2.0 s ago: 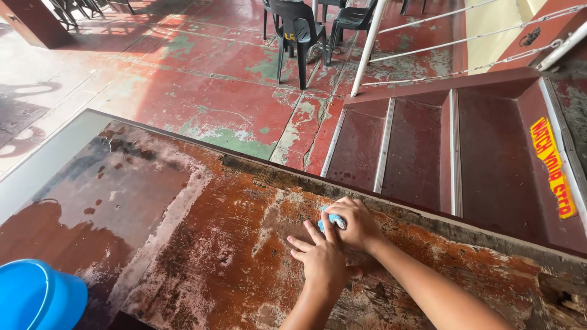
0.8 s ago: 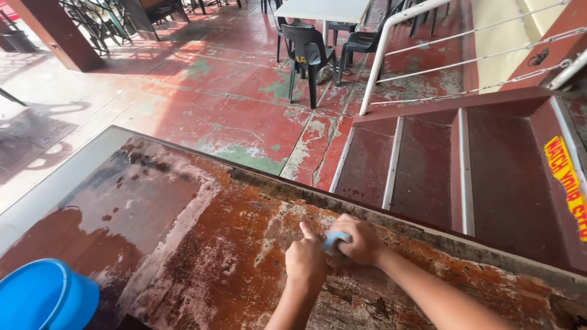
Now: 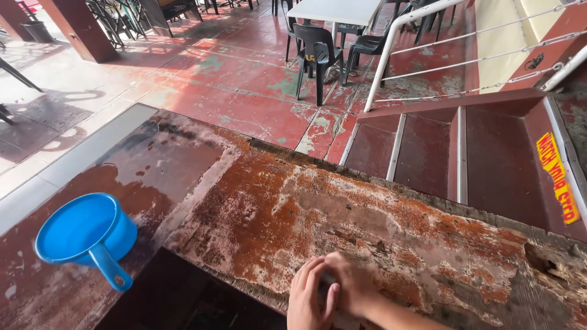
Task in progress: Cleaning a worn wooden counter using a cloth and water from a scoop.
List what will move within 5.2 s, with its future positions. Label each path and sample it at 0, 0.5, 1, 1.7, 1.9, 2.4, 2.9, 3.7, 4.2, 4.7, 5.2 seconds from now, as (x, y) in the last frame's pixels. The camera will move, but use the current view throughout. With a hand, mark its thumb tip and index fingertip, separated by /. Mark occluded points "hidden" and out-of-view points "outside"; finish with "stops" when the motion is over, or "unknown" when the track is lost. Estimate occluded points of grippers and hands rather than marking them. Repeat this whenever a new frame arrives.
light blue cloth: (328, 286) (342, 312) (344, 317) (353, 324) (359, 316) (352, 306) (352, 313) (356, 313) (352, 311) (358, 312) (357, 313)
left hand: (335, 286)/(324, 263) (342, 315)/(327, 283) (348, 322)/(333, 289) (339, 314)/(334, 295) (349, 296)/(332, 278) (364, 274)/(354, 264) (366, 282)/(362, 275) (369, 286)/(363, 280) (364, 287)/(361, 283) (363, 281)/(360, 282) (358, 284)/(355, 286)
right hand: (324, 275)/(321, 273) (346, 319)/(341, 303) (348, 329)/(346, 312) (351, 326)/(345, 314) (352, 320)/(350, 313) (347, 312)/(347, 284) (350, 314)/(346, 296) (354, 323)/(350, 291) (353, 311)/(350, 296) (351, 319)/(352, 294) (350, 320)/(351, 289)

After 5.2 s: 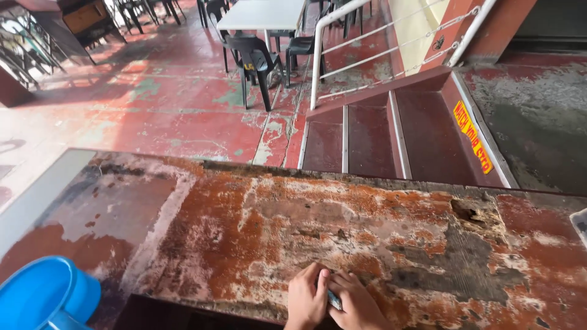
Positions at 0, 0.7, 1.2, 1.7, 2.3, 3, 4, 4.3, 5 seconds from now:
light blue cloth: (333, 298) (331, 304) (350, 315) (369, 305) (355, 299) (353, 296) (359, 295) (360, 292) (377, 312)
left hand: (327, 271)/(325, 274) (322, 284)/(321, 280) (334, 291)/(332, 279) (357, 292)/(353, 280) (363, 296)/(359, 286) (359, 294)/(356, 288) (358, 294)/(349, 279) (367, 297)/(355, 279) (366, 295)/(350, 275)
right hand: (329, 306)/(324, 278) (326, 300)/(324, 289) (348, 315)/(355, 318) (365, 305)/(368, 300) (358, 310)/(354, 302) (356, 307)/(352, 302) (353, 312)/(349, 305) (355, 303)/(350, 286) (376, 320)/(375, 317)

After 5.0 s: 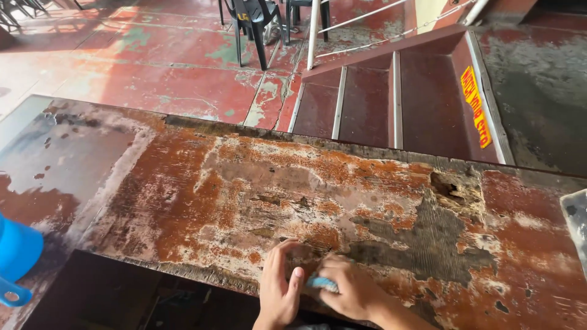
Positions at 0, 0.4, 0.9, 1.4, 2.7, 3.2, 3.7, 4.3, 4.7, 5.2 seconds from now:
light blue cloth: (323, 283) (319, 287) (316, 280) (309, 274) hidden (302, 221) (297, 203) (304, 208) (303, 201) (311, 206)
left hand: (304, 266)/(296, 244) (304, 267)/(296, 242) (304, 267)/(285, 236) (304, 258)/(288, 231) (299, 248)/(296, 238) (289, 223)/(284, 207) (284, 223)/(282, 212) (284, 225)/(280, 210) (283, 222)/(284, 204) (283, 216)/(283, 200)
right hand: (321, 291)/(320, 287) (312, 295)/(313, 290) (310, 287)/(314, 281) (302, 286)/(304, 273) unknown

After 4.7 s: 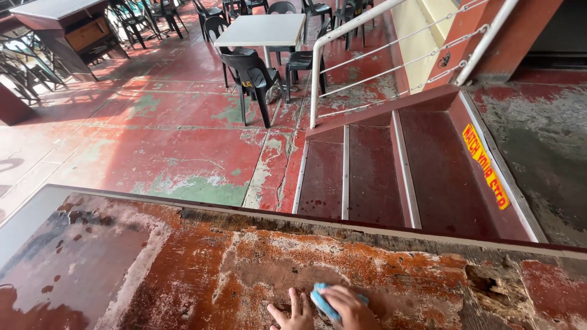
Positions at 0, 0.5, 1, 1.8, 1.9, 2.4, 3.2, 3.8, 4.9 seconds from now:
light blue cloth: (327, 301) (336, 306) (338, 309) (338, 310) (343, 307) (341, 280) (334, 287) (332, 302) (333, 268)
left hand: (305, 320)/(303, 296) (305, 316)/(303, 294) (310, 319)/(308, 294) (310, 317)/(307, 293) (314, 318)/(309, 294) (312, 310)/(304, 290) (309, 296)/(302, 274) (307, 308)/(295, 277) (341, 311)/(304, 254)
right hand: (326, 305)/(325, 291) (332, 317)/(336, 295) (332, 317)/(336, 298) (339, 313)/(337, 298) (346, 312)/(341, 296) (339, 288)/(335, 278) (337, 293)/(333, 281) (331, 308)/(329, 292) (337, 278)/(332, 263)

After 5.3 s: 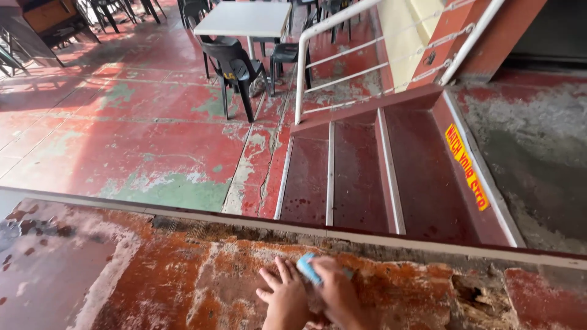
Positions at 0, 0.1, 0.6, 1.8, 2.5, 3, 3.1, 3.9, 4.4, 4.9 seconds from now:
light blue cloth: (311, 269) (311, 277) (321, 272) (304, 261) outside outside outside outside outside outside
left hand: (321, 318)/(288, 258) (316, 315)/(289, 258) (320, 321)/(287, 255) (320, 319)/(284, 255) outside outside outside outside outside outside
right hand: (312, 276)/(309, 264) (314, 289)/(306, 273) (322, 273)/(316, 261) (307, 271)/(300, 255) outside unknown

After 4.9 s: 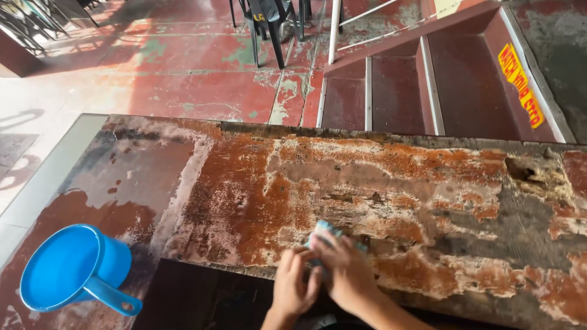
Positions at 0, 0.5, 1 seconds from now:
light blue cloth: (328, 240) (258, 266) (223, 301)
left hand: (316, 266)/(312, 253) (243, 299)/(242, 295) outside
right hand: (324, 269)/(315, 246) (263, 291)/(253, 263) (220, 297)/(224, 294)

